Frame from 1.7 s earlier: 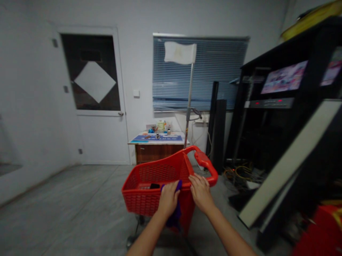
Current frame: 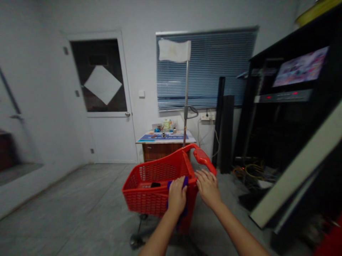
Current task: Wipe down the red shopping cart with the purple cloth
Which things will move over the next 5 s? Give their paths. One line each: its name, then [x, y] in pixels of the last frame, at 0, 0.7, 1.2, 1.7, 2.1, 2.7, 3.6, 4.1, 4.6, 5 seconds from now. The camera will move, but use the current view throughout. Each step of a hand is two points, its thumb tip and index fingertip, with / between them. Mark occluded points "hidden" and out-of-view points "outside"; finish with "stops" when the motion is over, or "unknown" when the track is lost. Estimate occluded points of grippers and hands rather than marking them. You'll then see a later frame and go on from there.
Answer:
red shopping cart: [164, 181] [163, 182] [162, 182] [163, 182] [163, 181] [162, 182] [158, 181] stops
purple cloth: [179, 197] [180, 201] [180, 201] [179, 201] [183, 200] [180, 200] [175, 198] stops
left hand: [183, 187]/[185, 177] [182, 188]/[184, 178] [180, 190]/[182, 179] [180, 190]/[183, 179] [184, 189]/[187, 178] [181, 188]/[184, 178] [179, 184]/[182, 175] [176, 183]/[178, 174] [178, 184]/[181, 174] [177, 185]/[180, 175]
right hand: [198, 179]/[193, 172] [198, 179]/[193, 172] [198, 179]/[193, 173] [198, 179]/[193, 173] [197, 180]/[193, 173] [199, 181]/[194, 171] [196, 177]/[191, 172] [191, 177]/[187, 170] [194, 177]/[190, 170] [195, 177]/[191, 170]

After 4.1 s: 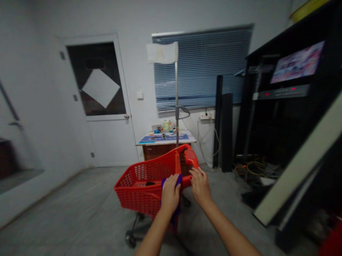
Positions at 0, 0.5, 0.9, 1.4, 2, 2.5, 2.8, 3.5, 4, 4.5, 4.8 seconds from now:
red shopping cart: [157, 182] [158, 183] [158, 183] [159, 182] [162, 181] [163, 181] [162, 181] [164, 177] [166, 175] [167, 173] [168, 172]
purple cloth: [173, 199] [176, 198] [175, 200] [179, 200] [184, 203] [184, 204] [176, 199] [172, 202] [173, 202] [169, 201] [168, 200]
left hand: [177, 184]/[180, 175] [180, 185]/[182, 175] [179, 186]/[182, 176] [181, 188]/[184, 177] [186, 184]/[188, 174] [187, 187]/[189, 176] [180, 186]/[182, 176] [174, 187]/[177, 177] [176, 184]/[179, 176] [171, 183]/[173, 174] [173, 186]/[176, 176]
right hand: [193, 177]/[189, 171] [196, 177]/[192, 171] [197, 178]/[193, 171] [198, 181]/[194, 171] [198, 178]/[193, 168] [198, 181]/[194, 170] [198, 181]/[195, 170] [195, 178]/[190, 170] [193, 180]/[191, 167] [187, 180]/[187, 168] [183, 181]/[183, 169]

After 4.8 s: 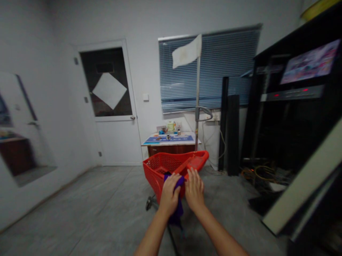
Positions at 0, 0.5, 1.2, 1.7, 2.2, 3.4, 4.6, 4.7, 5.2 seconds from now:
red shopping cart: [174, 172] [176, 173] [179, 172] [180, 173] [182, 174] [180, 175] [179, 177] [179, 177] [176, 179]
purple cloth: [174, 200] [171, 201] [168, 190] [166, 192] [163, 188] [156, 186] [155, 192] [157, 190] [151, 192]
left hand: [179, 186]/[181, 177] [173, 182]/[175, 175] [178, 187]/[182, 177] [173, 185]/[177, 175] [172, 185]/[176, 175] [164, 182]/[167, 174] [170, 181]/[172, 172] [171, 180]/[173, 172] [164, 179]/[166, 172]
right hand: [188, 181]/[188, 170] [192, 174]/[190, 165] [190, 176]/[189, 166] [188, 177]/[187, 167] [189, 176]/[186, 168] [183, 181]/[181, 170] stops

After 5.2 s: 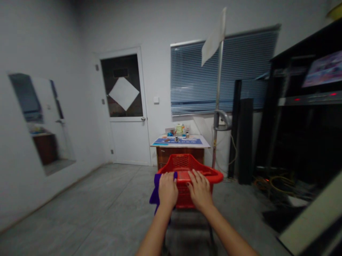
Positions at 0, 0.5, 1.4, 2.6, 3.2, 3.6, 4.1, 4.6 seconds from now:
purple cloth: [160, 191] [159, 190] [168, 193] [171, 188] [176, 189] stops
left hand: [173, 179]/[175, 173] [171, 179]/[172, 171] [176, 179]/[178, 171] [183, 178]/[185, 170] [189, 179]/[191, 171] [186, 179]/[187, 171] [187, 181]/[187, 172] [188, 184]/[190, 174]
right hand: [190, 182]/[189, 172] [184, 184]/[184, 173] [193, 185]/[192, 174] [201, 185]/[198, 176] [201, 184]/[199, 176] [199, 185]/[198, 175] [204, 186]/[203, 175] [199, 187]/[198, 176]

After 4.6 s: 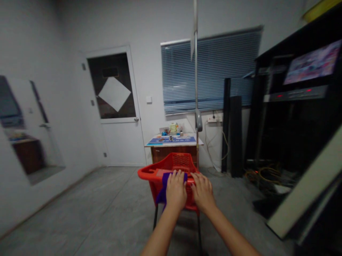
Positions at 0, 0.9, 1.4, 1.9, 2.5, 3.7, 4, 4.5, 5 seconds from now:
red shopping cart: [176, 179] [174, 177] [175, 177] [175, 177] [176, 178] [180, 180] [182, 181] [185, 182] [186, 184]
purple cloth: [169, 189] [162, 187] [166, 195] [167, 194] [166, 196] [164, 200] [160, 201] [154, 195] [149, 191]
left hand: [182, 181]/[183, 172] [171, 180]/[174, 172] [173, 181]/[176, 172] [173, 181]/[176, 173] [170, 179]/[173, 171] [166, 185]/[170, 177] [162, 184]/[166, 178] stops
right hand: [193, 183]/[191, 173] [188, 188]/[187, 176] [186, 188]/[186, 176] [185, 188]/[186, 175] [183, 188]/[184, 177] [174, 193]/[174, 181] [180, 192]/[179, 181] [177, 187]/[179, 175] [175, 188]/[177, 177]

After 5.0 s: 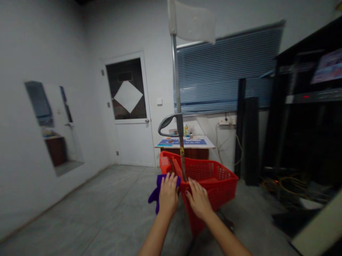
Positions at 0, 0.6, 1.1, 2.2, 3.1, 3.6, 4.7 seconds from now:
red shopping cart: [198, 188] [203, 191] [205, 193] [204, 195] [202, 195] [200, 194] [198, 193]
purple cloth: [161, 191] [158, 191] [161, 193] [163, 197] [168, 196] stops
left hand: [174, 186]/[177, 176] [167, 184]/[170, 174] [168, 183]/[170, 174] [175, 193]/[181, 183] [182, 190]/[182, 182] stops
right hand: [187, 191]/[188, 179] [183, 193]/[183, 181] [181, 194]/[183, 181] [191, 195]/[190, 185] [189, 197]/[187, 186] stops

